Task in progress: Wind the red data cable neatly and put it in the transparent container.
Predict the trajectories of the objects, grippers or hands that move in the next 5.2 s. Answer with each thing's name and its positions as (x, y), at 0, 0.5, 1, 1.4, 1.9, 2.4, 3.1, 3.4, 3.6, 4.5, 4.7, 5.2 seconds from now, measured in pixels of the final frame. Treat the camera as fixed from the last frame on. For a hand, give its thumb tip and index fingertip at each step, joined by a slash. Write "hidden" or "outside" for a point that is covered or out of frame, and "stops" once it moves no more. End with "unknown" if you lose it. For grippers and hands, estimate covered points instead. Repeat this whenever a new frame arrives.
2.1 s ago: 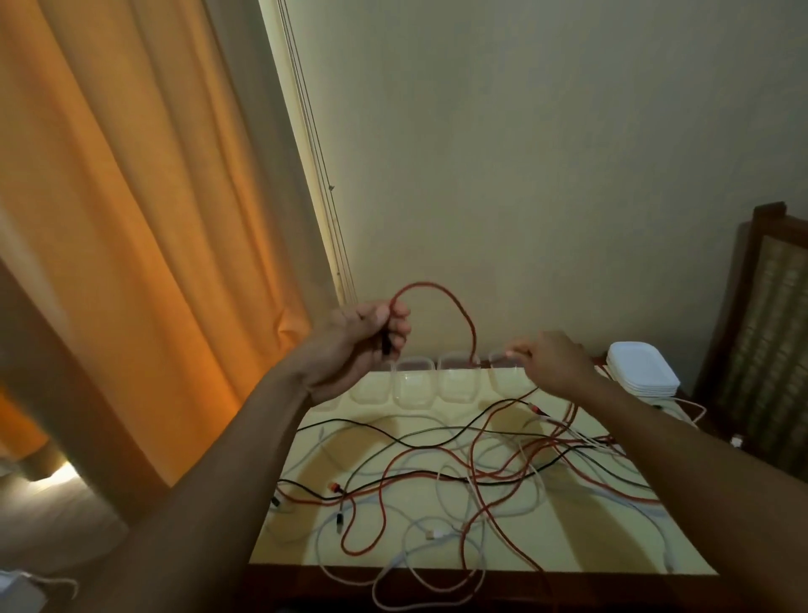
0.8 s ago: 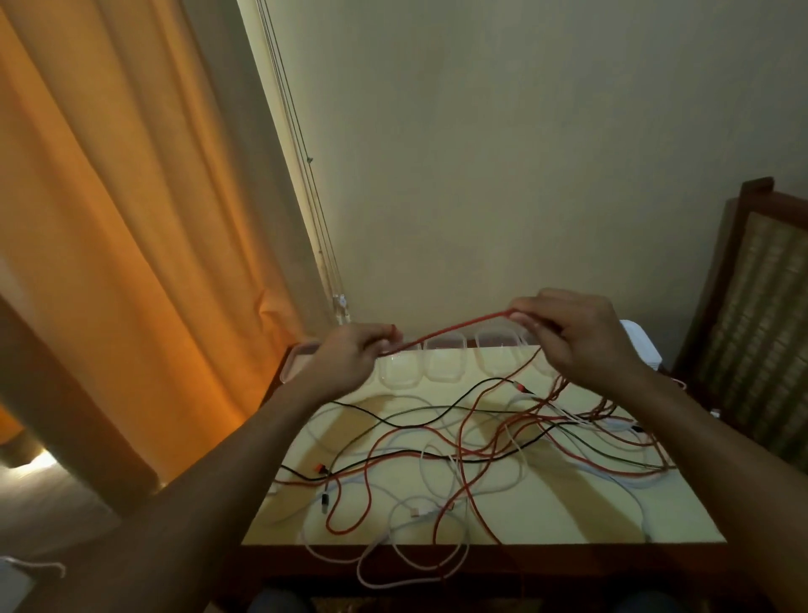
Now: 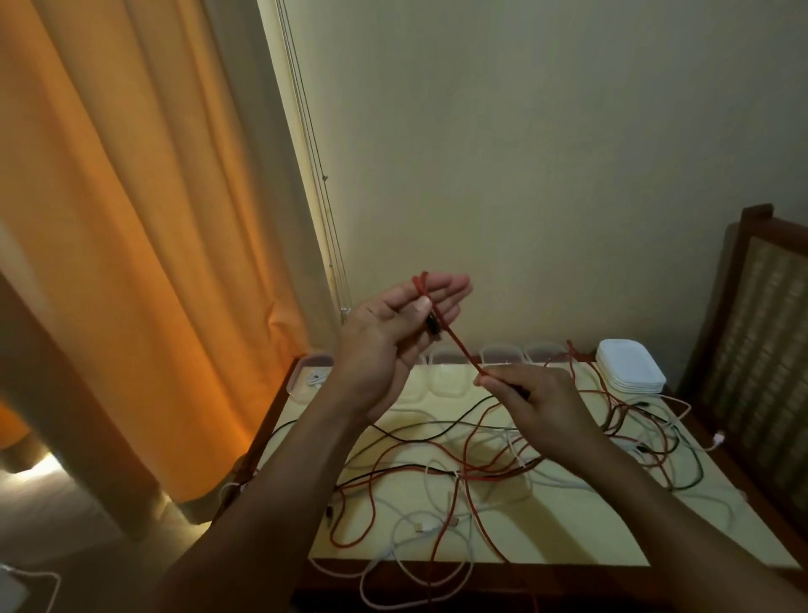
red data cable: (437, 313) (466, 340) (498, 387) (484, 384) (562, 505) (535, 392) (546, 447) (549, 471) (533, 455) (530, 522) (586, 565) (492, 421)
left hand: (428, 306)/(450, 283) (448, 352)/(469, 353) (496, 424)/(538, 410) (477, 396)/(510, 360) (525, 507)/(563, 505) (541, 471)/(595, 400) (505, 459)/(557, 450) (536, 539)/(583, 525) (537, 523)/(581, 499) (476, 508)/(537, 482) (519, 566)/(630, 564) (454, 508)/(535, 407)
right hand: (485, 379)/(474, 378) (513, 338)/(512, 335) (522, 349)/(511, 342) (519, 471)/(504, 464) (611, 463)/(607, 437) (563, 436)/(544, 425) (615, 423)/(615, 409) (595, 402)/(584, 395) (565, 420)/(539, 414) (692, 512)/(653, 445) (644, 406)/(618, 350) (533, 541)/(509, 536)

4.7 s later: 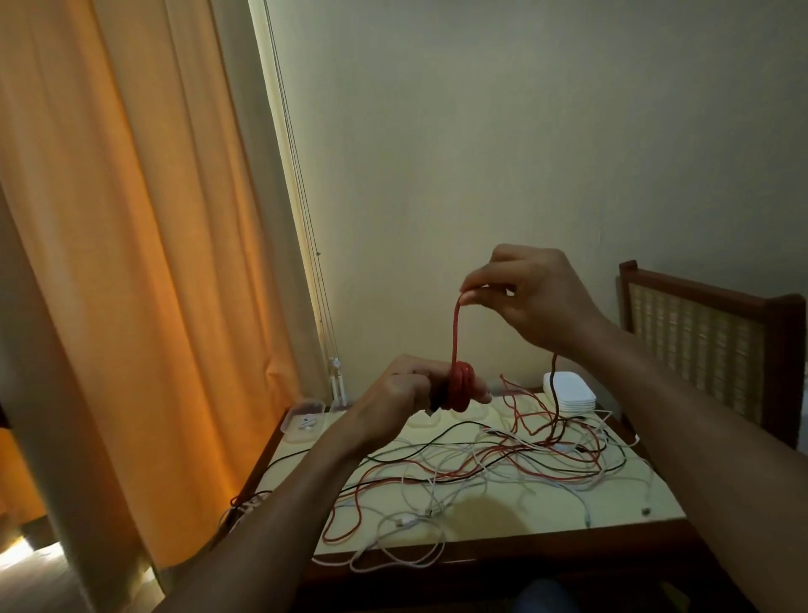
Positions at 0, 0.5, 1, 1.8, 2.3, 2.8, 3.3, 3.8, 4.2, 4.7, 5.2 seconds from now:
red data cable: (460, 384) (416, 332) (443, 419) (394, 336) (441, 420) (424, 359) (419, 375) (433, 343) (408, 331) (434, 371) (415, 315)
left hand: (431, 393)/(483, 386) (396, 359)/(433, 318) (414, 436)/(451, 437) (384, 376)/(403, 320) (415, 440)/(453, 431) (405, 391)/(439, 357) (400, 395)/(426, 385) (418, 364)/(450, 335) (399, 360)/(418, 323) (411, 397)/(443, 375) (407, 342)/(430, 302)
right hand: (463, 295)/(462, 286) (448, 409)/(436, 411) (489, 376)/(488, 370) (441, 415)/(436, 424) (471, 383)/(471, 380) (464, 372)/(451, 367) (460, 389)/(456, 390) (454, 352)/(444, 352) (451, 372)/(445, 376) (437, 325)/(439, 324) (438, 354)/(427, 351)

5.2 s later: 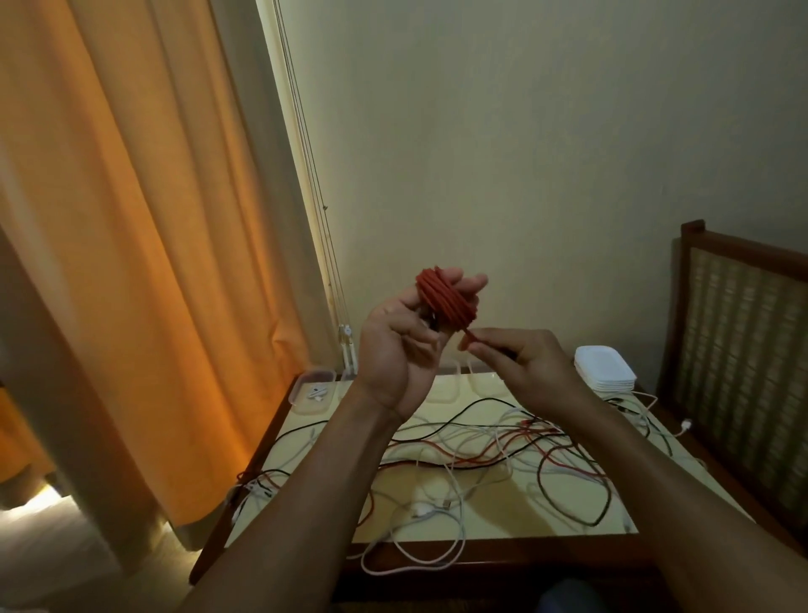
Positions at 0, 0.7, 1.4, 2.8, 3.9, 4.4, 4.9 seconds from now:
red data cable: (446, 298) (470, 344) (471, 343) (463, 350) (477, 386) (435, 336) (399, 285)
left hand: (436, 339)/(467, 284) (439, 376)/(479, 350) (455, 366)/(487, 343) (444, 392)/(495, 344) (459, 404)/(488, 398) (439, 312)/(439, 325) (400, 271)/(407, 262)
right hand: (473, 347)/(458, 342) (516, 347)/(509, 348) (496, 334)/(480, 326) (515, 344)/(490, 332) (528, 343)/(504, 331) (539, 332)/(513, 320) (510, 416)/(488, 425)

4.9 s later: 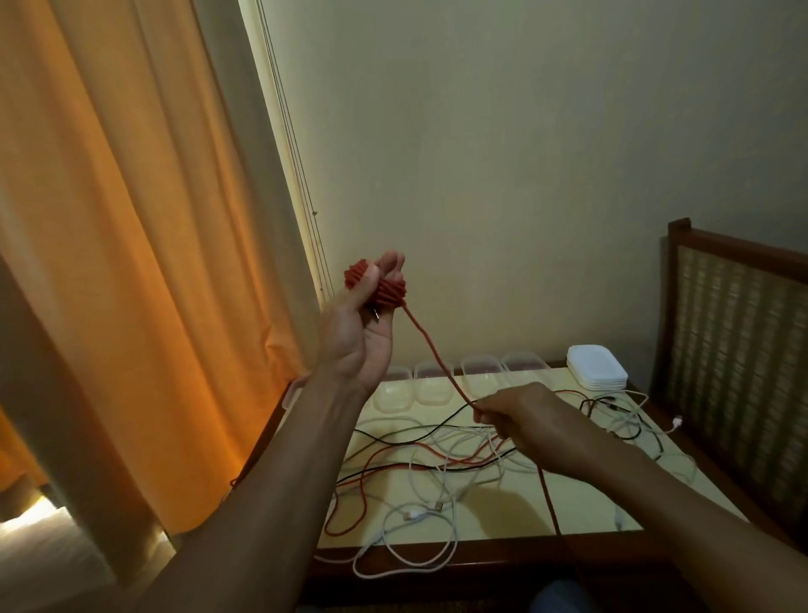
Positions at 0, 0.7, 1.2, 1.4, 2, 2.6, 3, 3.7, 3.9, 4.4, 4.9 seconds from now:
red data cable: (381, 288) (474, 395) (434, 319) (409, 318) (463, 378) (462, 400) (491, 402) (507, 409) (508, 410) (519, 401) (470, 417)
left hand: (381, 273)/(389, 264) (494, 421)/(485, 417) (435, 311)/(456, 307) (424, 313)/(432, 303) (482, 395)/(486, 392) (468, 386)/(470, 414) (499, 390)/(528, 414) (513, 404)/(552, 413) (511, 402)/(551, 410) (510, 388)/(516, 382) (444, 392)/(461, 394)
right hand: (494, 415)/(473, 424) (510, 306)/(510, 302) (471, 373)/(464, 378) (463, 408)/(468, 420) (492, 340)/(483, 334) (490, 379)/(474, 407) (520, 378)/(501, 401) (540, 383)/(517, 408) (545, 384)/(526, 415) (545, 379)/(519, 365) (558, 420)/(531, 413)

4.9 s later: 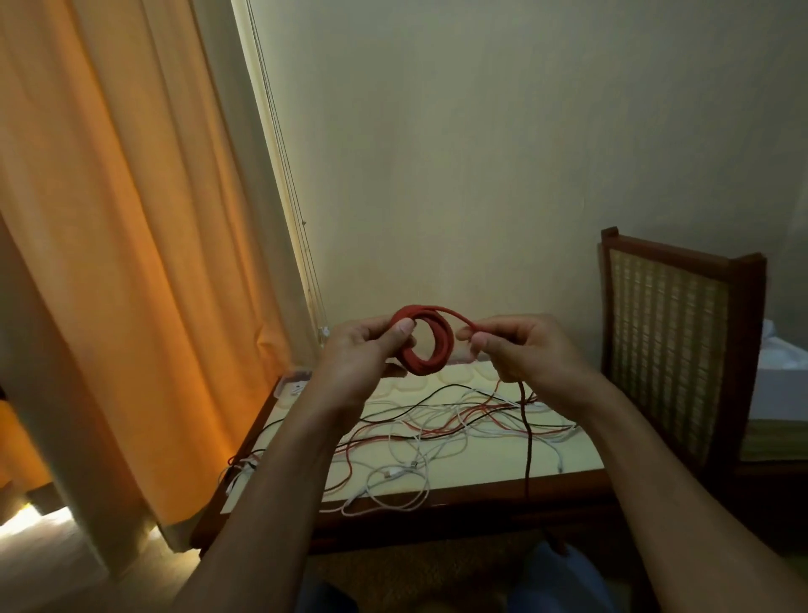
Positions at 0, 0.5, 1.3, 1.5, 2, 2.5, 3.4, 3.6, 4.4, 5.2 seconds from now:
red data cable: (422, 339) (315, 276) (434, 392) (440, 408) (446, 402) (434, 383) (345, 339) (330, 331) (413, 342) (429, 337)
left hand: (404, 323)/(416, 327) (297, 271)/(312, 274) (414, 379)/(428, 386) (419, 396)/(435, 405) (423, 389)/(447, 392) (419, 377)/(435, 372) (330, 340)/(342, 344) (316, 331)/(327, 335) (409, 350)/(421, 346) (422, 346)/(433, 346)
right hand: (477, 337)/(460, 333) (502, 368)/(493, 369) (486, 364)/(481, 370) (484, 387)/(477, 394) (477, 377)/(462, 379) (443, 384)/(424, 384) (515, 335)/(492, 331) (523, 331)/(512, 341) (461, 353)/(461, 350) (451, 347)/(435, 341)

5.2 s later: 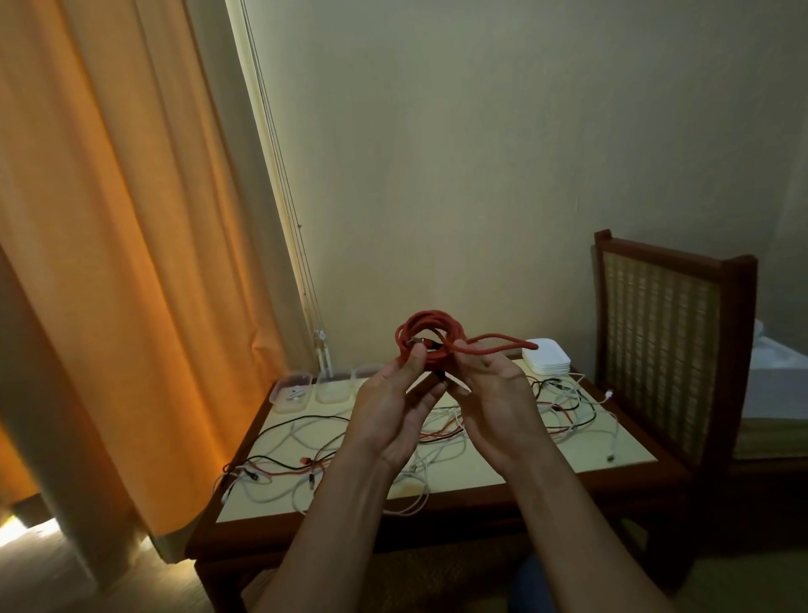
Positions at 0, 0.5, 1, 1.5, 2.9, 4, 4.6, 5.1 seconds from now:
red data cable: (432, 340) (449, 370) (453, 361) (449, 358) (408, 338) (429, 370) (428, 369) (414, 363)
left hand: (425, 349)/(435, 349) (432, 366)/(444, 372) (436, 368)/(447, 370) (433, 370)/(447, 364) (404, 350)/(411, 351) (428, 385)/(435, 374) (414, 365)/(423, 369) (399, 357)/(411, 362)
right hand: (454, 350)/(438, 343) (468, 348)/(455, 362) (454, 354)/(442, 349) (447, 366)/(442, 363) (474, 395)/(445, 383) (464, 366)/(453, 371) (464, 368)/(463, 384) (484, 368)/(471, 368)

